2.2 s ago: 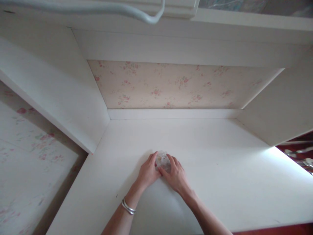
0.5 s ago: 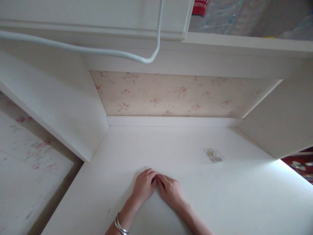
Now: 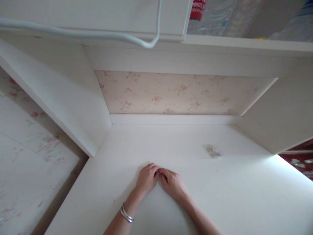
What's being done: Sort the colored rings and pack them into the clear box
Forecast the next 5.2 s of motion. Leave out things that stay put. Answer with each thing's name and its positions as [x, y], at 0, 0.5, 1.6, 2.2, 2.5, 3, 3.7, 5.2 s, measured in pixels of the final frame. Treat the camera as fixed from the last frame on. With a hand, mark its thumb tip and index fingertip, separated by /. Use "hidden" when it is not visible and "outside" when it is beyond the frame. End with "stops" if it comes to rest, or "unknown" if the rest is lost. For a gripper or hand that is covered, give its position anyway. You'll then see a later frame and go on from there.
right hand: [163, 174]/[158, 172] [162, 178]/[157, 175] [163, 181]/[157, 173] [164, 182]/[158, 174] [163, 180]/[158, 173] [164, 177]/[158, 172] stops

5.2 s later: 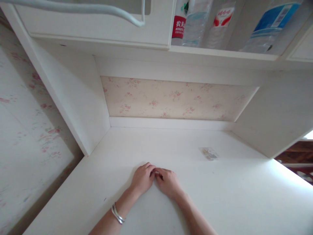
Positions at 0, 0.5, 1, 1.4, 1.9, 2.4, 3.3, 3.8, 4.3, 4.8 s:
clear plastic box: [209, 154] [209, 154] [209, 154] [209, 154] [209, 154] [191, 157] [154, 164] [153, 164] [151, 164] [143, 144]
clear plastic lid: [209, 152] [209, 152] [209, 152] [209, 152] [209, 152] [191, 155] [155, 162] [154, 162] [162, 159] [167, 154]
bunch of small colored rings: [209, 155] [209, 155] [209, 155] [209, 155] [209, 155] [191, 158] [154, 164] [152, 164] [150, 164] [139, 146]
right hand: [158, 176]/[152, 172] [159, 175]/[152, 173] [158, 176]/[153, 173] [158, 176]/[152, 173] [188, 150]/[187, 146] [200, 150]/[204, 146] [155, 169]/[156, 157] [156, 168]/[155, 159] [168, 157]/[165, 152] [173, 154]/[169, 151]

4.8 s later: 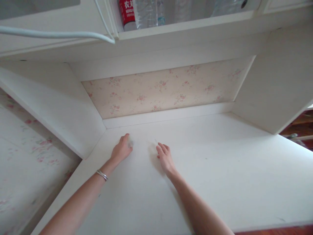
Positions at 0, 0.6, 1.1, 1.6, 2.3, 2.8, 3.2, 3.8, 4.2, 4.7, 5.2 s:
clear plastic box: [129, 142] [127, 141] [137, 154] [133, 158] [139, 164] [140, 165] [140, 164] [140, 155] [140, 152] [194, 136] [192, 135]
clear plastic lid: [155, 148] [154, 149] [144, 151] [133, 156] [139, 162] [139, 163] [139, 162] [140, 152] [140, 150] [193, 134] [191, 134]
left hand: [130, 147]/[129, 135] [127, 143]/[129, 132] [146, 161]/[138, 146] [144, 167]/[138, 150] [138, 157]/[143, 154] [138, 158]/[143, 155] [138, 157]/[140, 150] [141, 158]/[144, 155] [140, 159]/[142, 153] [140, 158]/[143, 156] unknown
right hand: [159, 146]/[158, 143] [153, 151]/[156, 144] [144, 161]/[149, 146] [142, 162]/[143, 151] [148, 153]/[146, 153] [147, 154]/[147, 155] [147, 153]/[147, 154] [146, 155]/[150, 146] [148, 155]/[151, 146] [200, 134]/[201, 133] unknown

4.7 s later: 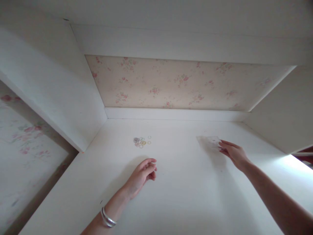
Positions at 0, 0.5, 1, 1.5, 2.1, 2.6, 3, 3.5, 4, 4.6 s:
clear plastic box: [210, 144] [214, 146] [218, 149] stops
clear plastic lid: [210, 142] [214, 145] [218, 147] stops

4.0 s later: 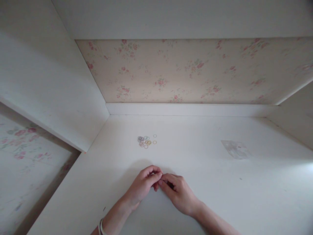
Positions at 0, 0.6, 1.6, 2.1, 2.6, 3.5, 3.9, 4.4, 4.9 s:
bunch of small colored rings: [145, 142] [145, 142] [145, 142] [145, 142] [152, 141] [171, 156] [174, 157] [175, 157] [169, 155]
left hand: [162, 173]/[163, 176] [162, 174]/[163, 177] [162, 173]/[163, 176] [161, 174]/[161, 175] [152, 144]/[151, 136] [165, 151]/[168, 146] [177, 165]/[178, 158] [177, 159]/[179, 158] [160, 141]/[162, 141]
right hand: [161, 181]/[157, 189] [160, 182]/[157, 189] [162, 184]/[157, 189] [162, 183]/[159, 187] [184, 178]/[180, 179] [191, 172]/[185, 171] [189, 172]/[184, 172] stops

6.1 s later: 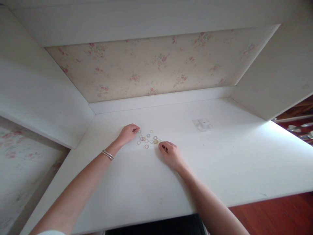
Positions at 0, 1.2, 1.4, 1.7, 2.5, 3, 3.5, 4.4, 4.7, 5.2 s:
small dark ring: [147, 147] [139, 162] [138, 163] [137, 163] [139, 163] [140, 162] [140, 162] hidden hidden hidden
left hand: [137, 130]/[140, 130] [138, 163]/[141, 165] [137, 161]/[139, 163] [133, 158]/[136, 158] [132, 156]/[136, 156] [138, 156]/[141, 155] [146, 150]/[147, 153] [138, 163]/[141, 165] stops
right hand: [160, 147]/[158, 146] [148, 149]/[147, 149] [149, 149]/[147, 149] [149, 150]/[147, 150] [142, 165]/[139, 166] [151, 151]/[149, 151] [154, 147]/[153, 147] [152, 149]/[150, 148] [147, 147]/[144, 142] [148, 149]/[147, 150]

